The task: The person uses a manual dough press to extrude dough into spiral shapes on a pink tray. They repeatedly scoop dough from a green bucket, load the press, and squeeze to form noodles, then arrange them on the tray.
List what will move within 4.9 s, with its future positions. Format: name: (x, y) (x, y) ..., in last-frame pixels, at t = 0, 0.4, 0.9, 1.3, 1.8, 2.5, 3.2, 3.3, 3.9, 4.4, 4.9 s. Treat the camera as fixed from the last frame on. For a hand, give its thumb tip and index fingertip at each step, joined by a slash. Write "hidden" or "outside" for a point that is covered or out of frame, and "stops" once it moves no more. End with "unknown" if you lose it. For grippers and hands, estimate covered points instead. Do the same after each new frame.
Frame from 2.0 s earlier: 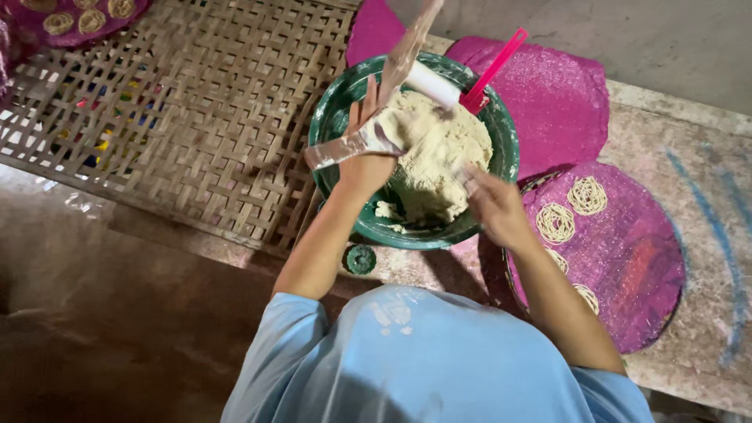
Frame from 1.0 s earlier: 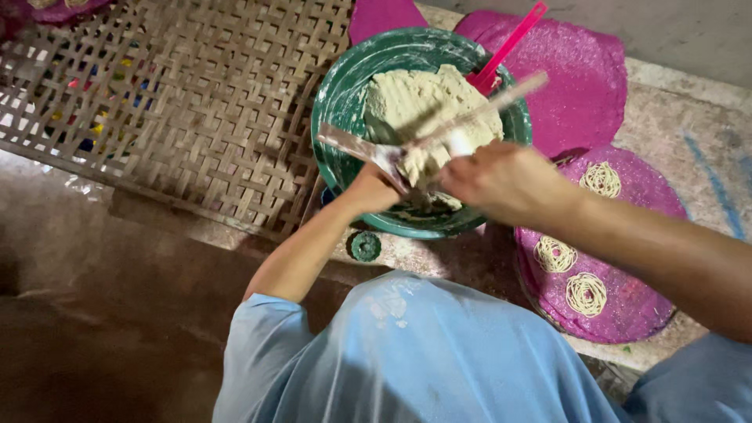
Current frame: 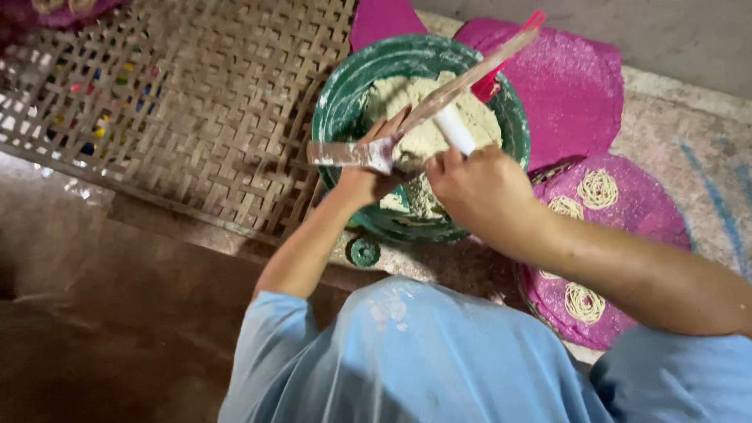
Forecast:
wooden dough press: (402, 135) (392, 114) (384, 92) (492, 168) (637, 331) (727, 298) (675, 274) (680, 265) (681, 254) (700, 252) (719, 332)
dough-covered knife: (435, 158) (439, 148) (434, 159) (448, 176) (466, 198) stops
left hand: (415, 173)/(414, 114) (414, 133)/(390, 80) (390, 105)/(368, 59) (463, 207)/(481, 196) (588, 329)/(610, 299) (669, 192)/(743, 177) (615, 175)/(637, 180) (622, 167)/(646, 178) (616, 137)/(644, 157) (580, 237)/(602, 206) (682, 220)/(708, 239)
right hand: (453, 170)/(444, 154) (449, 170)/(441, 137) (448, 180)/(444, 157) (603, 196)/(619, 128) (725, 416)/outside outside/(696, 359) (729, 318)/(688, 350) (729, 309)/(699, 341) (722, 298)/(692, 318) (741, 298)/(693, 310) outside/(709, 406)

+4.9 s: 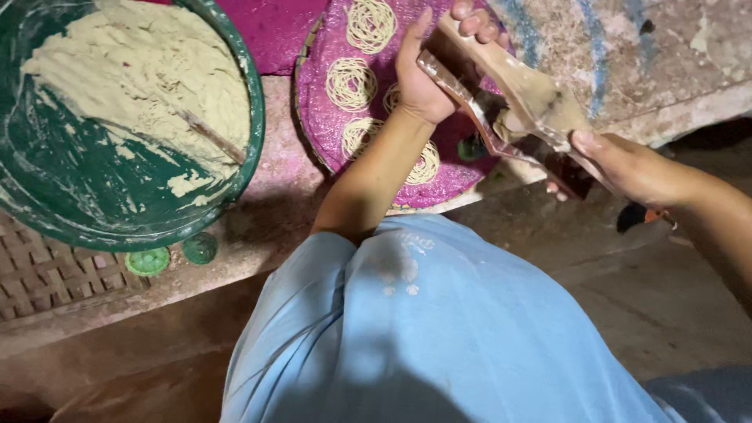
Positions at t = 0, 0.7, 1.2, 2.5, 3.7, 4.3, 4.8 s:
wooden dough press: (519, 113) (503, 110) (513, 88) (513, 39) (545, 5) (425, 7) outside
left hand: (423, 10)/(456, 18) (413, 20)/(440, 30) (444, 44)/(473, 69) outside (429, 80)/(447, 45) outside outside
right hand: (577, 134)/(555, 178) (555, 137)/(552, 181) (562, 123)/(553, 152) (560, 62)/(565, 105) (585, 43)/(572, 80) (471, 12)/(485, 51) outside/(497, 38)

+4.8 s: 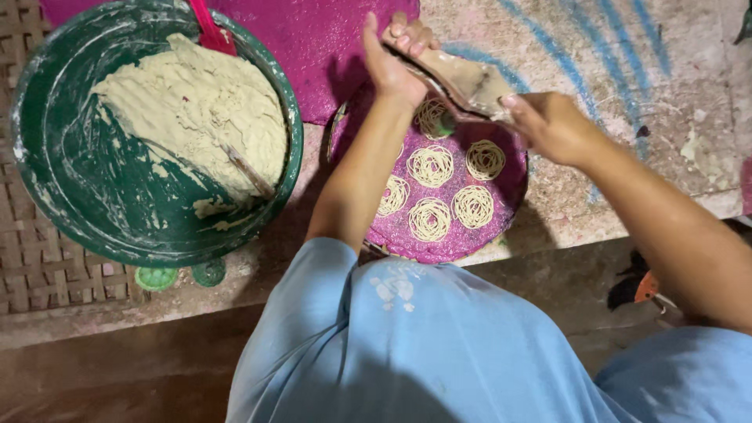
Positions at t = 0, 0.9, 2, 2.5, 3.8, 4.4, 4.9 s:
wooden dough press: (464, 87) (511, 31) (140, 234) (156, 151) (140, 160) (195, 142) (135, 122)
dough-covered knife: (247, 170) (247, 170) (247, 170) (247, 170) (281, 197) (219, 161) (168, 146)
left hand: (366, 7)/(392, 33) (417, 97)/(415, 42) (120, 240)/(112, 201) (181, 181)/(191, 173) (167, 170)/(140, 157) (227, 171)/(184, 125) (154, 128)/(98, 92)
right hand: (507, 96)/(514, 126) (533, 73)/(535, 88) (300, 270)/(316, 233) (232, 134)/(207, 92) (295, 204)/(287, 197) (244, 161)/(249, 151) (208, 174)/(177, 144)

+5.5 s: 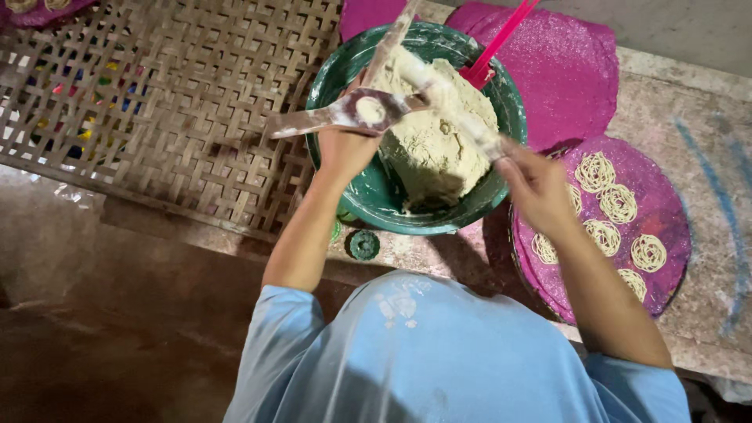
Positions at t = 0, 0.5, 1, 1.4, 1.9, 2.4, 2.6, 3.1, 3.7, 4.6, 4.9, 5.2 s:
wooden dough press: (378, 100) (385, 108) (415, 131) (354, 99) (543, 215) (659, 304) (660, 313) (665, 273) outside (697, 313) (678, 283) (686, 284)
dough-covered knife: (472, 129) (472, 143) (443, 146) (489, 141) (493, 167) stops
pink mat with dough spirals: (602, 230) (602, 230) (602, 230) (602, 230) (602, 230) (602, 230) (602, 230) (602, 230) (577, 224) (620, 232) stops
round woven bamboo tray: (599, 231) (599, 231) (599, 231) (599, 231) (599, 231) (599, 231) (599, 231) (599, 231) (575, 225) (618, 233) stops
left hand: (388, 121)/(366, 72) (388, 120)/(376, 83) (411, 150)/(419, 123) (368, 132)/(372, 117) (492, 249)/(511, 240) (603, 306)/(610, 276) (613, 311)/(620, 289) (642, 292)/(646, 273) (495, 230)/(484, 192) (654, 207)/(710, 222) (634, 191)/(641, 206) (641, 195)/(647, 210)
right hand: (502, 159)/(501, 141) (509, 167)/(507, 148) (477, 150)/(465, 146) (535, 148)/(522, 149) (683, 197)/(610, 135) outside (750, 363)/outside (683, 355)/(661, 318) outside (741, 355)/(677, 369) (713, 322)/(687, 354) (720, 321)/(705, 353)

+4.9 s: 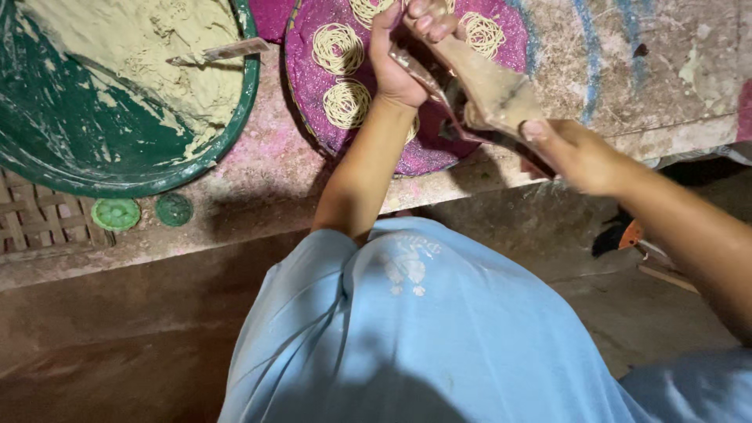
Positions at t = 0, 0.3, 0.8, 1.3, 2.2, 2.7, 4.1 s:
wooden dough press: (484, 100) (492, 97) (491, 84) (502, 72) (533, 70) (546, 52) (557, 93)
left hand: (392, 4)/(408, 21) (405, 7)/(419, 24) outside/(425, 16) (430, 71)/(430, 51) outside/(445, 6) outside (303, 101)/(293, 72)
right hand: (531, 127)/(529, 167) (536, 123)/(542, 160) (535, 111)/(541, 143) (533, 109)/(526, 131) (559, 90)/(558, 126) (571, 78)/(575, 119) (544, 108)/(583, 98)

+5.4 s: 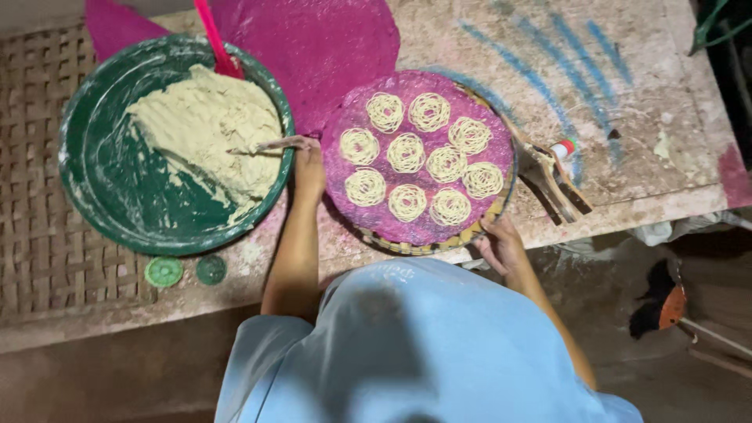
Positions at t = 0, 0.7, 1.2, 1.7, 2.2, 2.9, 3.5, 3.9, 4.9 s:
wooden dough press: (543, 170) (543, 170) (543, 170) (543, 170) (543, 170) (543, 170) (543, 170) (543, 170) (464, 167)
pink mat with dough spirals: (418, 155) (613, 18) (605, 18) stops
round woven bamboo tray: (421, 165) (613, 30) (622, 112) (490, 136) (427, 160) (431, 166) (452, 159) (421, 155) (411, 150)
plain pink mat: (308, 49) (308, 49) (308, 49) (306, 44) (314, 41) (315, 36) (315, 50) (434, 127) (419, 153)
left hand: (316, 130)/(318, 129) (340, 141)/(342, 126) (346, 130)/(340, 111) (337, 102)/(338, 91) (336, 74)/(332, 63) (378, 91)/(366, 75) (336, 63)/(339, 61) (429, 164)/(428, 162) (415, 208)/(414, 151)
right hand: (484, 215)/(482, 197) (619, 61)/(648, 48) (662, 148)/(670, 142) (545, 218)/(553, 190) (488, 206)/(486, 185) (493, 222)/(493, 197) (502, 223)/(508, 199) (495, 203)/(495, 201) (498, 226)/(493, 216)

